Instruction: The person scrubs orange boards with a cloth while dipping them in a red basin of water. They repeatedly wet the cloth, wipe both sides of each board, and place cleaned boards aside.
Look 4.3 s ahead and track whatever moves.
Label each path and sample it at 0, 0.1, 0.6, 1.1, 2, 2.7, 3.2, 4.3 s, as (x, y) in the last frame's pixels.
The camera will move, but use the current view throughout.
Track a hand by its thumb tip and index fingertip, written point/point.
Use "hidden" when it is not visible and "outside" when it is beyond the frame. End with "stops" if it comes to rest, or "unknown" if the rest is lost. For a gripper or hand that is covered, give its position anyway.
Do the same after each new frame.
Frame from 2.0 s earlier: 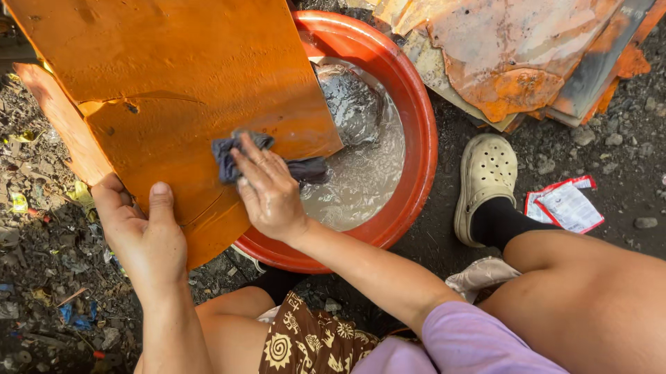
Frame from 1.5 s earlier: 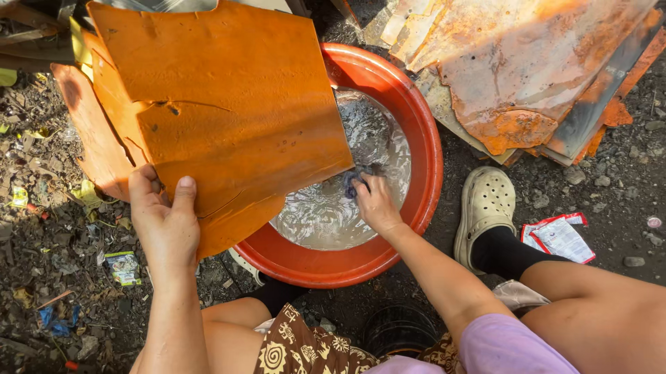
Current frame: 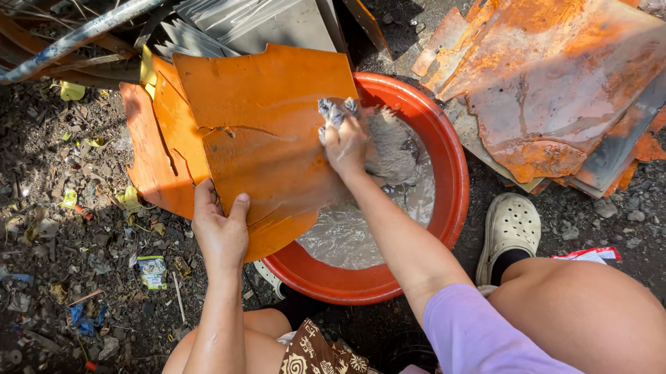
smooth cracked orange board: (268, 140) (276, 140) (272, 134) (273, 132) (283, 129) (271, 133) (274, 128) (291, 130)
blue-gray cloth: (336, 114) (314, 129) (359, 147) (356, 181) (377, 232) (334, 104) (298, 59) (286, 204)
left hand: (244, 193)/(223, 173) (244, 192)/(224, 172) (249, 193)/(227, 174) (252, 195)/(229, 175) (254, 188)/(233, 166) (240, 194)/(217, 168) (240, 191)/(215, 165) (252, 164)/(247, 154)
right hand: (326, 121)/(330, 108) (305, 144)/(309, 132) (353, 156)/(357, 145) (348, 200)/(352, 181) (372, 231)/(355, 222) (334, 120)/(333, 107) (305, 78)/(304, 62) (293, 225)/(293, 219)

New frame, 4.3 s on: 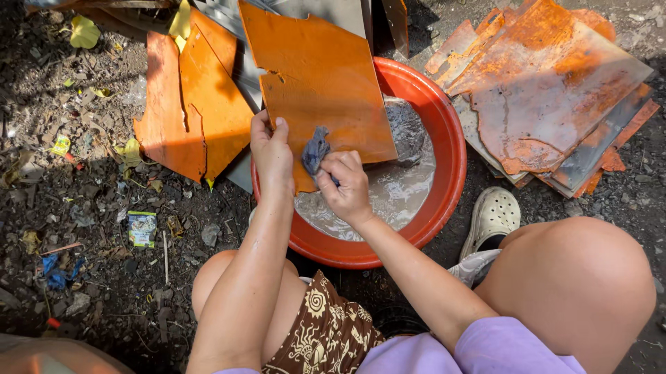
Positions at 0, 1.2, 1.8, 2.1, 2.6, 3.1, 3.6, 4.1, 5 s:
smooth cracked orange board: (323, 93) (329, 92) (326, 92) (321, 90) (321, 87) (305, 50) (312, 82) (307, 96) (308, 94)
blue-gray cloth: (315, 152) (338, 164) (399, 186) (409, 215) (382, 169) (286, 86) (351, 81) (315, 82) (304, 78)
left hand: (282, 118)/(279, 109) (297, 121)/(291, 110) (285, 115)/(278, 101) (275, 119)/(268, 101) (288, 108)/(280, 87) (289, 108)/(277, 84) (284, 115)/(273, 89) (262, 120)/(246, 96) (266, 126)/(252, 104)
right hand: (318, 172)/(320, 167) (341, 175)/(343, 174) (403, 208)/(404, 187) (396, 217)/(389, 186) (390, 162)/(383, 155) (311, 75)/(313, 35) (345, 89)/(352, 78) (314, 89)/(325, 68) (304, 96)/(305, 88)

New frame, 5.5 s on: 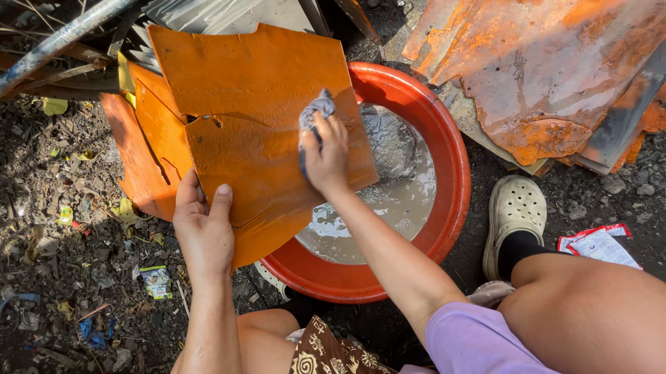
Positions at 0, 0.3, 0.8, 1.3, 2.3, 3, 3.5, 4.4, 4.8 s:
smooth cracked orange board: (265, 133) (261, 140) (253, 135) (262, 124) (248, 137) (251, 131) (264, 125) (265, 131) (270, 134)
blue-gray cloth: (317, 116) (304, 164) (283, 182) (229, 112) (340, 167) (379, 190) (396, 237) (329, 110) (249, 40)
left hand: (225, 187)/(204, 160) (221, 196)/(200, 173) (218, 195)/(194, 170) (236, 193)/(206, 163) (221, 195)/(196, 168) (224, 190)/(199, 165) (226, 186)/(205, 160) (226, 187)/(211, 166) (223, 183)/(199, 163)
right hand: (305, 133)/(316, 113) (309, 177)/(303, 159) (296, 195)/(288, 176) (246, 142)/(242, 121) (333, 186)/(335, 169) (391, 208)/(383, 194) (388, 232)/(381, 216) (317, 117)/(319, 98) (245, 66)/(242, 41)

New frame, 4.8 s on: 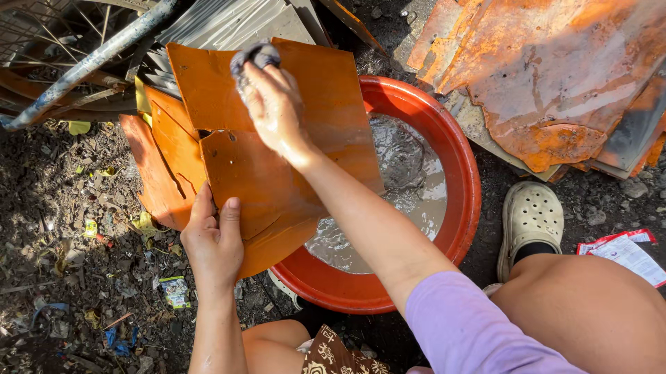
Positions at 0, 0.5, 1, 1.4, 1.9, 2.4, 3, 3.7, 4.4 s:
smooth cracked orange board: (279, 148) (285, 137) (286, 145) (322, 85) outside outside outside stops
blue-gray cloth: (255, 62) (383, 160) (397, 191) (408, 215) stops
muddy orange board with holes: (562, 73) (562, 73) (562, 73) (562, 73) (562, 73) (562, 73) (562, 73) (592, 39) (601, 38)
left hand: (234, 200)/(210, 181) (242, 179)/(223, 162) (261, 171)/(262, 166) (240, 163)/(252, 142) (265, 200)/(265, 174) (299, 210)/(295, 193) (312, 227)/(307, 214) (450, 86)/(432, 84) (460, 111)/(422, 101)
right hand: (252, 87)/(249, 63) (378, 174)/(376, 154) (348, 228)/(325, 182) (381, 105)/(383, 95) outside outside (403, 79)/(397, 62) (603, 95)/(638, 89) (624, 85)/(661, 70)

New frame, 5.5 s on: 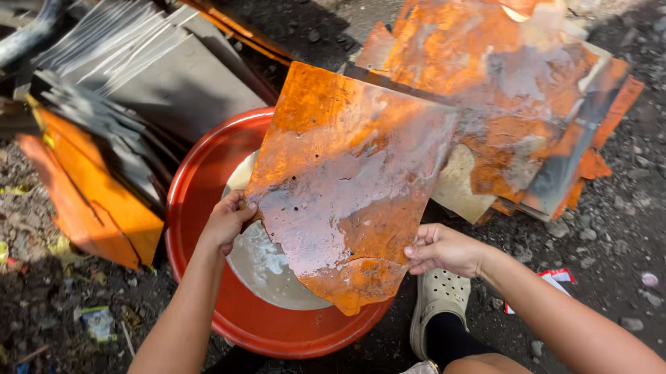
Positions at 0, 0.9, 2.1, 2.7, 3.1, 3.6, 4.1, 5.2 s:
blue-gray cloth: hidden (369, 261) (312, 189) (314, 155) (273, 196) (268, 181) (232, 179) (328, 156)
muddy orange board with holes: (343, 182) (323, 169) (298, 169) (295, 167) (301, 166) (302, 166) (303, 169) (283, 169)
left hand: (255, 205)/(256, 195) (296, 270)/(290, 260) (340, 203)/(306, 171) (338, 163)/(317, 138) (282, 211)/(269, 183) (231, 185)/(229, 165) (195, 189)/(188, 159) (348, 168)/(340, 152)
right hand: (410, 251)/(407, 252) (369, 248)/(355, 234) (381, 185)/(384, 151) (382, 182)/(401, 160) (384, 183)/(402, 164) (383, 183)/(403, 164) (378, 182)/(398, 162) (369, 184)/(387, 169)

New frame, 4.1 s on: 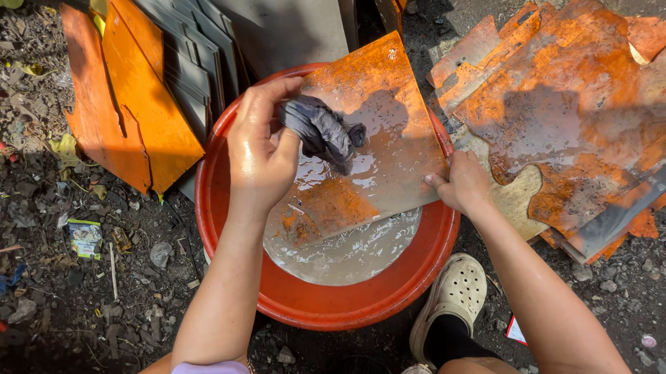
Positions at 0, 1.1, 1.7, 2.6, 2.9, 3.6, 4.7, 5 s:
blue-gray cloth: (321, 130) (393, 138) (318, 107) (359, 167) (361, 98) (386, 98) (301, 96) (354, 136)
muddy orange board with holes: (349, 143) (331, 135) (322, 153) stops
left hand: (285, 128)/(291, 93) (409, 156)/(409, 138) (329, 106)/(319, 96) (374, 174)/(368, 159) (374, 106)/(363, 96) (397, 103)/(387, 90) (303, 89)/(288, 85) (364, 140)/(357, 123)
right hand: (427, 179)/(452, 166) (419, 179)/(440, 169) (399, 202)/(420, 179) (395, 206)/(413, 151) (394, 207)/(414, 152) (391, 209)/(414, 155) stops

